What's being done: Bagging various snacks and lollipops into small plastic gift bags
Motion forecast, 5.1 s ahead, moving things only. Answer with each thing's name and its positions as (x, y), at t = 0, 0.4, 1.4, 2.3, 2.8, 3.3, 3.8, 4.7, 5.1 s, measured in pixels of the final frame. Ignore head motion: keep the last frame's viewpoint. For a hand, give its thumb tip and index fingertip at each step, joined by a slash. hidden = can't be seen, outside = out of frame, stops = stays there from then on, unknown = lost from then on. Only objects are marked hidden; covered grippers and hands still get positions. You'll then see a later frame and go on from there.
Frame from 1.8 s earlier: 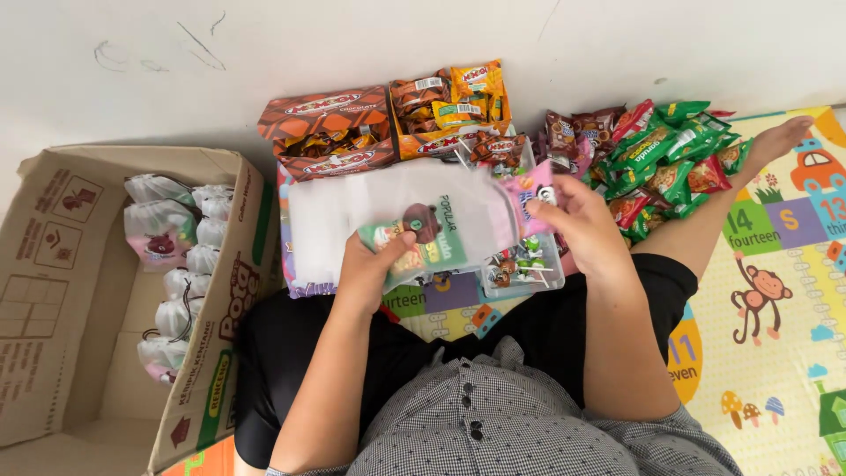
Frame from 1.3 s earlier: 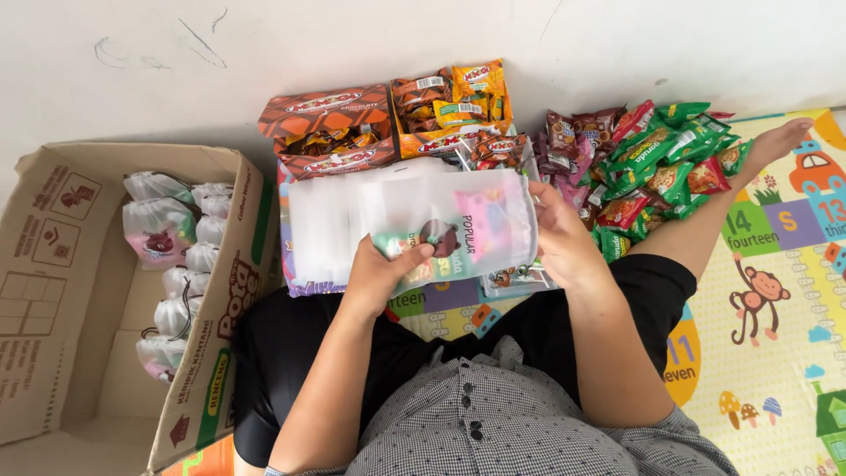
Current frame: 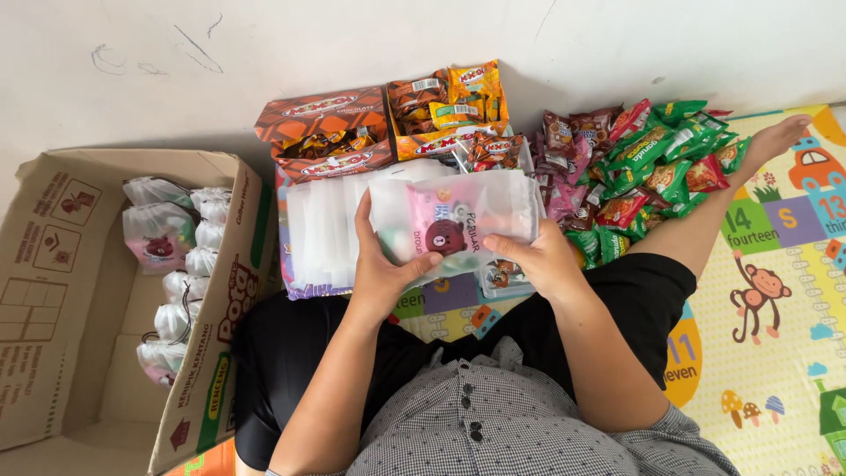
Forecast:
frosted drawstring gift bag with bear print: (453, 225) (457, 237) (472, 249) (469, 248) (482, 250) (478, 231) (487, 200) (376, 192) (398, 207)
pink snack packet: (443, 218) (431, 230) (440, 245) (437, 243) (446, 242) (460, 258) hidden hidden hidden
green snack packet: (412, 246) hidden hidden hidden hidden (453, 219) (462, 197) (341, 206) (362, 213)
left hand: (442, 254)/(364, 188) (459, 267)/(407, 201) (460, 285)/(425, 221) (461, 285)/(430, 232) (462, 282)/(444, 250) (431, 253)/(452, 237) (427, 242)/(369, 192) (354, 214)/(350, 208) (369, 223)/(360, 218)
right hand: (491, 243)/(484, 227) (483, 257)/(473, 231) (495, 242)/(507, 236) (492, 241)/(501, 237) (533, 206)/(543, 209) (504, 236)/(489, 254) (485, 250)/(496, 230) (505, 180)/(515, 160) (502, 168)/(512, 139)

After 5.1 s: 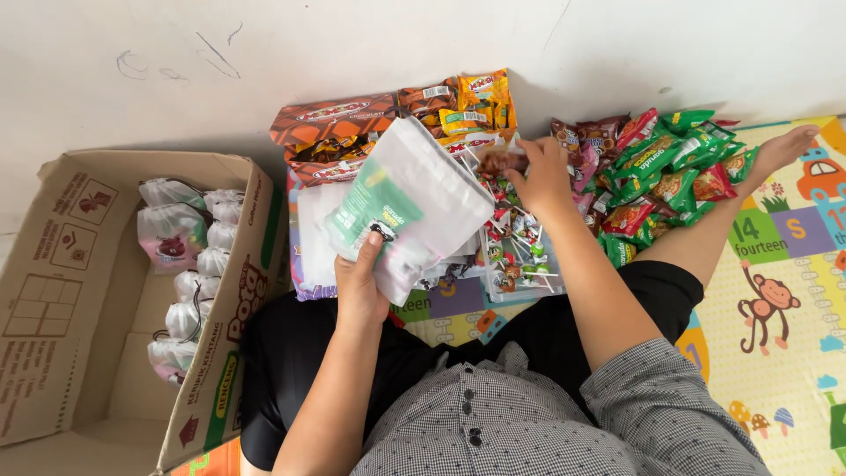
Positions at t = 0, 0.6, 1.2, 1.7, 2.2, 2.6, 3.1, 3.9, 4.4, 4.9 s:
frosted drawstring gift bag with bear print: (407, 209) (432, 215) (449, 237) (457, 239) (455, 233) (457, 236) (466, 236) (469, 241) (451, 212) (474, 215)
green snack packet: (371, 214) (399, 213) (430, 226) (433, 226) (431, 219) (434, 222) (438, 216) (446, 223) (419, 214) (439, 224)
orange-brown chocolate snack packet: (501, 161) (550, 161) (520, 231) (497, 251) (479, 250) (472, 261) (477, 257) (460, 270) (446, 258) (485, 246)
left hand: (379, 224)/(370, 219) (408, 229)/(396, 222) (443, 247)/(418, 233) (446, 244)/(408, 220) (448, 239)/(396, 211) (448, 243)/(397, 211) (444, 258)/(400, 206) (445, 255)/(405, 211) (441, 236)/(418, 229) (465, 255)/(436, 236)
right hand: (509, 173)/(520, 144) (563, 180)/(583, 149) (512, 240)/(529, 205) (517, 231)/(512, 216) (504, 231)/(508, 235) (491, 251)/(496, 236) (501, 242)/(509, 229) (499, 265)/(498, 248) (547, 208)/(552, 213) (463, 249)/(484, 225)

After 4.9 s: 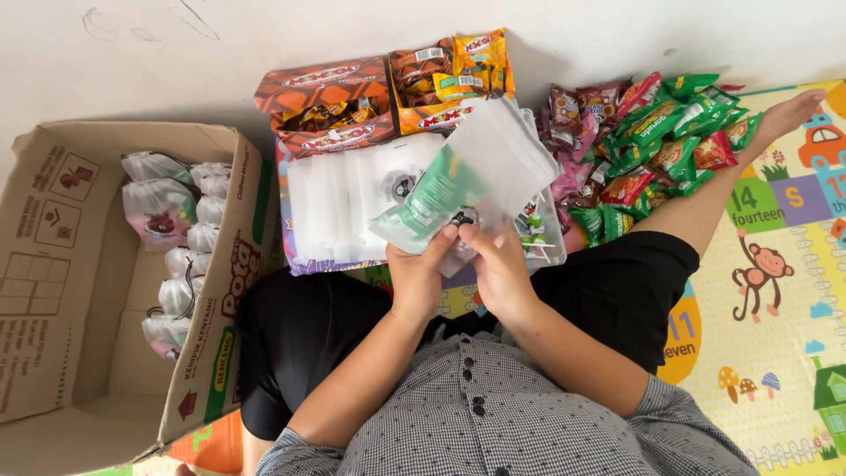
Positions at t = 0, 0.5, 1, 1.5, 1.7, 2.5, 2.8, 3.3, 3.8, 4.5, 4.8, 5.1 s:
frosted drawstring gift bag with bear print: (469, 185) (528, 153) (481, 165) (493, 168) (487, 180) (478, 194) (476, 190) (483, 195) (476, 194) (474, 247) (457, 238) (456, 238)
pink snack packet: hidden hidden hidden hidden hidden hidden hidden (475, 235) (459, 243) (464, 252) (445, 250) (443, 248)
green snack packet: (434, 196) (486, 161) (444, 185) (456, 184) (464, 178) hidden hidden hidden hidden (468, 224) (455, 213) (454, 215)
orange-brown chocolate snack packet: (481, 217) (520, 205) (493, 211) (493, 202) (485, 209) (460, 232) hidden hidden hidden hidden hidden hidden
left hand: (460, 227)/(430, 208) (494, 243)/(468, 190) (432, 221)/(417, 202) (455, 228)/(406, 175) (496, 259)/(433, 181) (489, 259)/(419, 168) (503, 251)/(443, 171) (471, 241)/(451, 187) (482, 266)/(455, 208) (457, 247)/(429, 205) (444, 248)/(412, 198) (446, 251)/(415, 195)
right hand: (458, 221)/(479, 197) (491, 215)/(528, 188) (523, 222)/(509, 211) (518, 206)/(516, 187) (488, 228)/(509, 179) (481, 248)/(510, 184) (506, 247)/(510, 162) (479, 242)/(525, 167) (462, 273)/(518, 165) (529, 312)/(522, 275) (586, 231)/(590, 213) (532, 216)/(535, 206)

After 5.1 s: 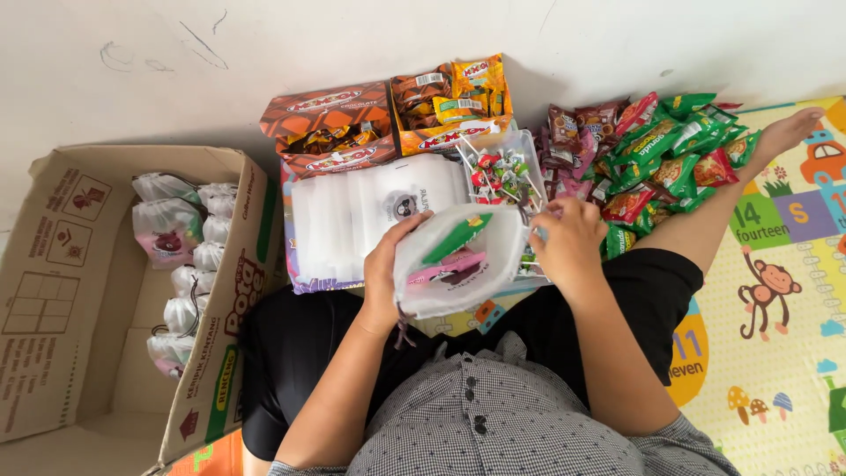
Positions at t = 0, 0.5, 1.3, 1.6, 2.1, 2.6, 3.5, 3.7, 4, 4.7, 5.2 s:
frosted drawstring gift bag with bear print: (459, 259) (477, 276) (480, 265) (474, 261) (489, 224) (496, 221) (502, 234) (499, 234) (498, 236) (503, 243) (505, 248)
pink snack packet: (446, 270) (475, 280) (462, 278) (458, 277) (468, 257) (476, 242) (479, 248) (480, 250) (481, 252) (487, 259) (486, 265)
green snack packet: (456, 237) hidden hidden (475, 246) hidden hidden hidden hidden hidden hidden hidden
left hand: (449, 272)/(418, 217) (450, 265)/(430, 228) (454, 271)/(443, 231) (459, 289)/(439, 232) (484, 274)/(472, 246) (493, 243)/(471, 218) (449, 198)/(463, 200) (424, 194)/(447, 192) (378, 192)/(400, 192) (505, 271)/(488, 227) (502, 296)/(486, 233)
right hand: (535, 236)/(537, 227) (528, 224)/(535, 227) (515, 265)/(516, 258) (523, 244)/(524, 227) (487, 237)/(499, 218) (509, 203)/(512, 203) (574, 189)/(551, 185) (597, 186)/(569, 178) (648, 168)/(625, 169) (503, 191)/(518, 184) (516, 176)/(530, 182)

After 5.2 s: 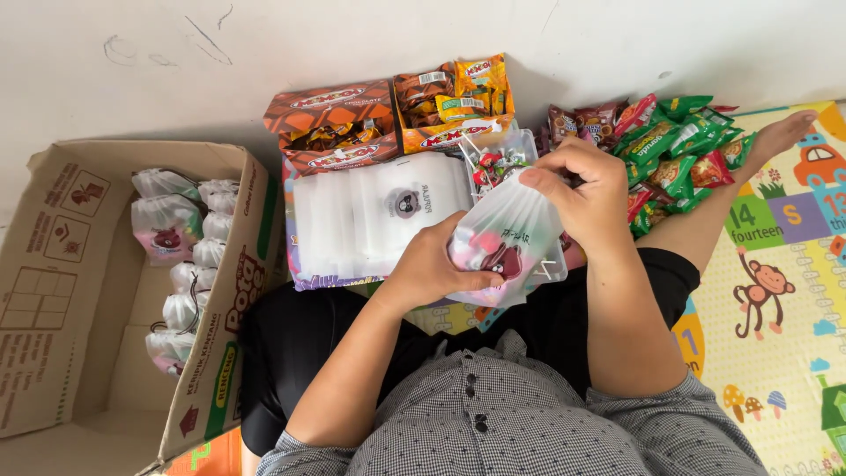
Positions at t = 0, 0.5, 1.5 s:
frosted drawstring gift bag with bear print: (505, 241) (501, 243) (364, 244)
pink snack packet: (486, 258) (477, 263) (356, 268)
left hand: (502, 289)/(486, 227) (497, 292)/(481, 230) (383, 286)/(349, 238)
right hand: (517, 168)/(530, 175) (538, 193)/(541, 168) (554, 191)/(555, 172)

